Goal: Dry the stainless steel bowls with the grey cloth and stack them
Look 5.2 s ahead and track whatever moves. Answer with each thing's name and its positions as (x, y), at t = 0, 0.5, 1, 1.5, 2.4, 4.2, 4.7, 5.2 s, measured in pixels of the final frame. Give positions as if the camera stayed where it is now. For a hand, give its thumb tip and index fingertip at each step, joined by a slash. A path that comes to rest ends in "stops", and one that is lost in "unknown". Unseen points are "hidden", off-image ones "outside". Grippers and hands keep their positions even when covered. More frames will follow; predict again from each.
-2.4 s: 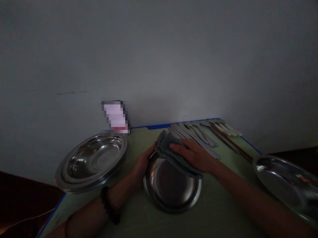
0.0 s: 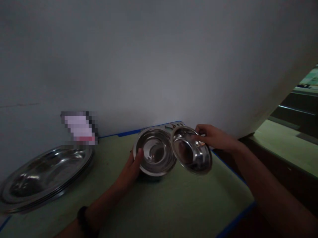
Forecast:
wide stainless steel bowl: (155, 152) (168, 169) (212, 165) (217, 165) hidden hidden hidden hidden
shallow stainless steel bowl: (191, 150) (169, 165) (210, 161) stops
deep stainless steel bowl: (49, 174) (49, 174) (49, 174) (49, 174) (47, 175) (116, 124) (121, 135) (124, 114)
grey cloth: (139, 163) (139, 163) (139, 163) (139, 163) (125, 180) (145, 108) (139, 115) (131, 130)
left hand: (141, 146)/(143, 145) (157, 163)/(153, 147) (196, 172)/(193, 152) (156, 167)/(162, 153) (53, 158)/(61, 159) (103, 116)/(117, 106) (118, 123)/(128, 115) (114, 110)/(112, 102)
right hand: (191, 136)/(196, 137) (171, 148)/(167, 142) (208, 149)/(209, 148) (184, 145)/(182, 138) (133, 171)/(126, 166) (136, 113)/(139, 107) (134, 117)/(135, 115) (121, 129)/(121, 126)

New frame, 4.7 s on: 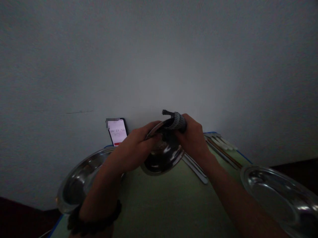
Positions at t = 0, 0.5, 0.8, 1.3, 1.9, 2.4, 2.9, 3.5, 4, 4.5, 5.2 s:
deep stainless steel bowl: (162, 148) (163, 123) (157, 139) (162, 169) (162, 131) (158, 161) (167, 144) (159, 154) (158, 153) (162, 153) (163, 154)
grey cloth: (174, 124) (164, 138) (173, 127) (161, 143) (171, 138) (168, 135) (171, 144) (175, 155) (174, 153) (177, 154) (179, 153)
left hand: (162, 136)/(170, 125) (157, 119)/(152, 109) (155, 131)/(155, 127) (153, 155)/(157, 157) (156, 125)/(154, 119) (153, 151)/(153, 153) (154, 139)/(153, 136) (158, 165)/(156, 156) (160, 164)/(158, 155) (153, 161)/(153, 155) (158, 163)/(158, 164)
right hand: (174, 127)/(175, 125) (158, 138)/(156, 133) (174, 134)/(173, 120) (160, 149)/(161, 137) (166, 135)/(165, 133) (164, 139)/(168, 133) unknown

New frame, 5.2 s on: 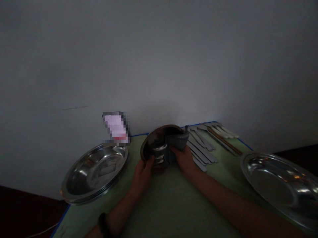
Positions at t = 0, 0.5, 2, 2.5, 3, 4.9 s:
deep stainless steel bowl: (161, 145) (161, 143) (156, 146) (156, 146) (161, 150) (155, 111)
grey cloth: (177, 143) (175, 144) (170, 147) (170, 147) (172, 148) (179, 109)
left hand: (157, 154)/(157, 155) (155, 153)/(156, 158) (162, 161)/(158, 151) (165, 161)/(158, 152) (164, 166)/(149, 148) unknown
right hand: (170, 145)/(171, 141) (168, 145)/(170, 141) (166, 147)/(169, 142) (167, 148)/(169, 143) (162, 149)/(165, 144) (173, 113)/(172, 111)

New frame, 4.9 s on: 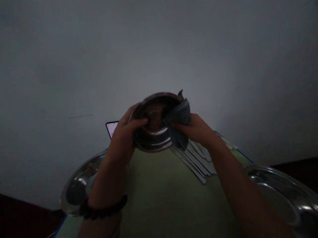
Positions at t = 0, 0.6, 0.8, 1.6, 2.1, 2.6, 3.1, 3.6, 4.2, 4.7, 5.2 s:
deep stainless steel bowl: (156, 122) (157, 126) (153, 117) (155, 127) (161, 129) (173, 131) (168, 125) (159, 123) (164, 123) (155, 119) (164, 135)
grey cloth: (179, 121) (173, 113) (165, 124) (167, 116) (170, 122) (169, 122) (176, 119) (153, 130) (166, 120) (166, 120) (171, 128)
right hand: (173, 125)/(172, 122) (168, 118)/(170, 120) (161, 126)/(161, 125) (172, 125)/(171, 115) (158, 134)/(149, 126) (161, 130)/(158, 122) (171, 131)/(168, 123) (152, 138)/(153, 141) (159, 128)/(155, 130) (173, 127)/(167, 118) (172, 121)/(174, 109)

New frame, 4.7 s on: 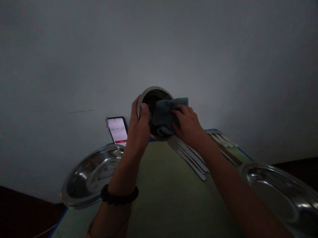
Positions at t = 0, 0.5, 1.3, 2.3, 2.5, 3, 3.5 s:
deep stainless steel bowl: (156, 113) (165, 130) (157, 103) (152, 109) (155, 118) (157, 132) (154, 120)
grey cloth: (167, 115) (172, 124) (164, 127) (166, 124) (174, 120) (175, 116) (172, 124)
left hand: (148, 101)/(147, 94) (159, 109)/(167, 105) (151, 101)/(145, 87) (142, 100)/(143, 97) (150, 115)/(150, 107) (157, 118)/(162, 118) (147, 109)/(145, 101)
right hand: (174, 123)/(168, 113) (173, 116)/(175, 104) (160, 120)/(157, 123) (160, 120)/(160, 120) (169, 117)/(173, 113) (170, 117)/(176, 111) (166, 122)/(168, 118)

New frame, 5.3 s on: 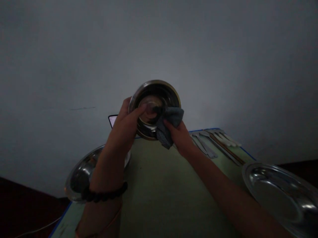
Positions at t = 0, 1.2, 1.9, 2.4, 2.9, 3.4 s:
deep stainless steel bowl: (155, 110) (161, 130) (161, 124) (174, 106) (169, 107) (171, 127)
grey cloth: (169, 124) (180, 114) (179, 121) (178, 121) (188, 114) (190, 103)
left hand: (146, 105)/(145, 99) (157, 117)/(159, 117) (156, 108)/(157, 103) (169, 111)/(159, 97) (171, 134)/(176, 129) (169, 114)/(161, 131)
right hand: (165, 120)/(168, 115) (176, 118)/(181, 112) (174, 116)/(177, 112) (168, 120)/(169, 117) (183, 111)/(186, 107) (185, 104)/(194, 103)

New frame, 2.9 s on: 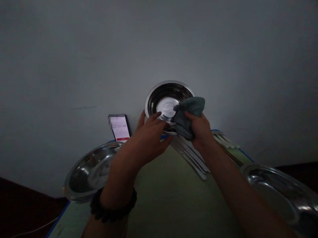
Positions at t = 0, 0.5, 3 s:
deep stainless steel bowl: (169, 108) (171, 128) (161, 170)
grey cloth: (188, 115) (190, 104) (172, 161)
left hand: (172, 135)/(176, 130) (169, 115)/(162, 131) (141, 155)/(149, 158)
right hand: (183, 112)/(186, 108) (185, 105)/(194, 104) (173, 155)/(171, 147)

